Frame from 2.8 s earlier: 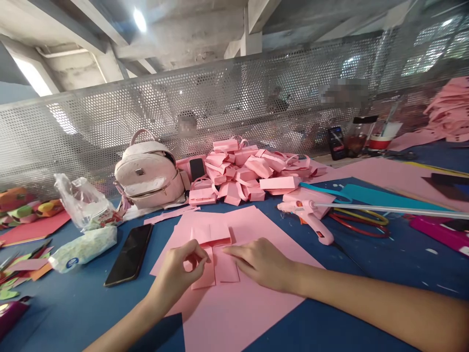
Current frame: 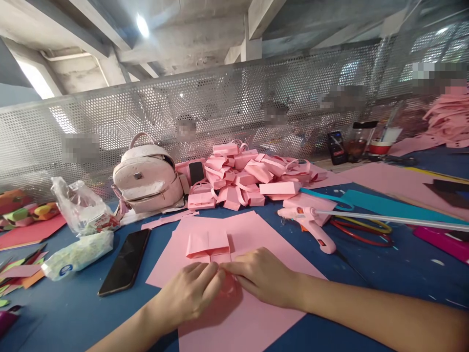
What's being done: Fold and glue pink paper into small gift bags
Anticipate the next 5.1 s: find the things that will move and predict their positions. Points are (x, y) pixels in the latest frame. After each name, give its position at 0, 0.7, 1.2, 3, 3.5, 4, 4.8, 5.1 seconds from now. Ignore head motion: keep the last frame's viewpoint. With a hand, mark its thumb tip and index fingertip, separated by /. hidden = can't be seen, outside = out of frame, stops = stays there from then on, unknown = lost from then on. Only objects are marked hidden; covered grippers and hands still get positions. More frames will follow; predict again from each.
left hand: (215, 281)/(223, 279) (209, 286)/(220, 277) (212, 277)/(210, 283) (210, 275)/(202, 286) unknown
right hand: (234, 273)/(221, 273) (234, 282)/(220, 284) (239, 282)/(221, 280) (238, 283)/(216, 276) (241, 284)/(216, 276) (240, 282)/(217, 277) (237, 275)/(224, 279) (240, 274)/(227, 280)

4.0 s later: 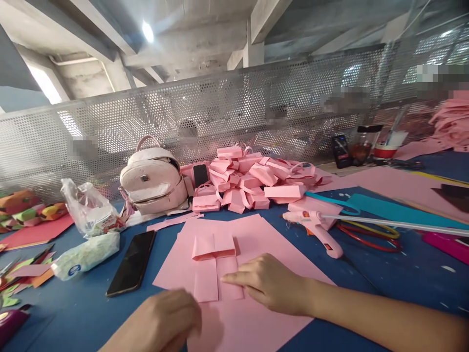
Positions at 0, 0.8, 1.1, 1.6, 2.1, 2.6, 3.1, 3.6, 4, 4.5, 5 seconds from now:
left hand: (200, 338)/(212, 330) (225, 282)/(229, 264) (228, 286)/(231, 265) (228, 289)/(235, 260) (228, 292)/(236, 260) (228, 292)/(236, 260) (230, 292)/(235, 259) (230, 295)/(235, 259) stops
right hand: (247, 286)/(223, 281) (243, 279)/(231, 283) (246, 278)/(233, 284) (244, 280)/(240, 288) (243, 280)/(237, 287) (243, 280)/(238, 287) (244, 280)/(237, 288) (243, 281)/(236, 286) (243, 280)/(234, 286) stops

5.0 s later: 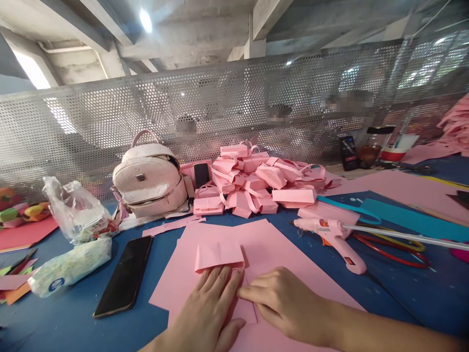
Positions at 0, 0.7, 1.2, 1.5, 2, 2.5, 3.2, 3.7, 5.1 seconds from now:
left hand: (240, 319)/(241, 274) (233, 334)/(221, 275) (230, 331)/(217, 278) (229, 327)/(215, 279) (232, 331)/(215, 281) (231, 329)/(216, 278) (232, 333)/(215, 281) (236, 331)/(214, 280) (217, 295)/(215, 273)
right hand: (255, 302)/(242, 305) (258, 302)/(234, 296) stops

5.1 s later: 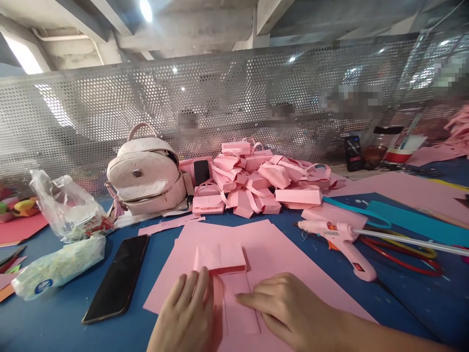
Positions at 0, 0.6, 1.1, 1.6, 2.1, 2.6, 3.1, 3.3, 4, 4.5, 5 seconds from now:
left hand: (216, 301)/(214, 277) (231, 317)/(212, 265) (230, 316)/(209, 275) (222, 298)/(213, 266) (217, 291)/(217, 271) (216, 291)/(222, 271) (220, 291)/(224, 273) (220, 290)/(221, 272) (220, 292)/(207, 272) (219, 291)/(206, 275) (212, 291)/(212, 283)

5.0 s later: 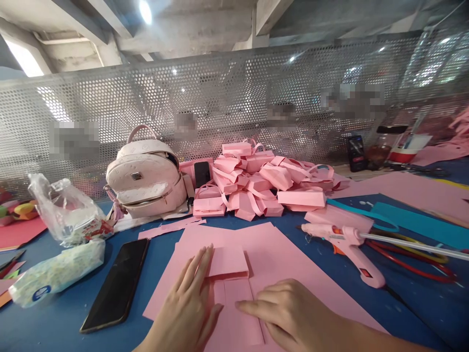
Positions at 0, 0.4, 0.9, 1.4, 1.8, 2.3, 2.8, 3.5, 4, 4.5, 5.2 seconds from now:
left hand: (213, 298)/(213, 290) (214, 298)/(224, 273) (216, 297)/(222, 279) (214, 291)/(212, 284) (211, 285)/(210, 285) (208, 290)/(221, 277) (223, 305)/(227, 277) (233, 317)/(234, 281) (249, 316)/(236, 290) (252, 318)/(245, 279) (244, 314)/(244, 279)
right hand: (267, 318)/(237, 311) (266, 318)/(237, 311) (267, 318)/(236, 308) (267, 319)/(237, 311) (267, 319)/(237, 312) (266, 319)/(236, 309) (267, 318)/(238, 312) (267, 320)/(237, 311) (266, 323)/(240, 318) (266, 323)/(239, 320) (263, 318)/(244, 322)

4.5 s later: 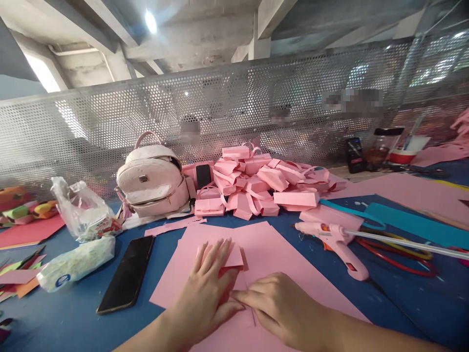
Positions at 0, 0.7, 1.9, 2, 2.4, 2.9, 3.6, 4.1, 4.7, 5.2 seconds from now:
left hand: (244, 304)/(240, 271) (238, 301)/(239, 271) (245, 302)/(232, 280) (245, 302)/(232, 280) (245, 303)/(231, 280) (245, 299)/(243, 270) (238, 293)/(252, 263) (237, 295)/(249, 268) (241, 300)/(250, 268) (242, 299)/(249, 266)
right hand: (256, 308)/(233, 306) (254, 304)/(238, 308) (251, 304)/(235, 308) (251, 305)/(232, 306) (252, 304)/(232, 305) (254, 304)/(239, 308) (255, 304)/(244, 311) (256, 306)/(246, 314) (256, 306)/(252, 317) (256, 305)/(246, 313)

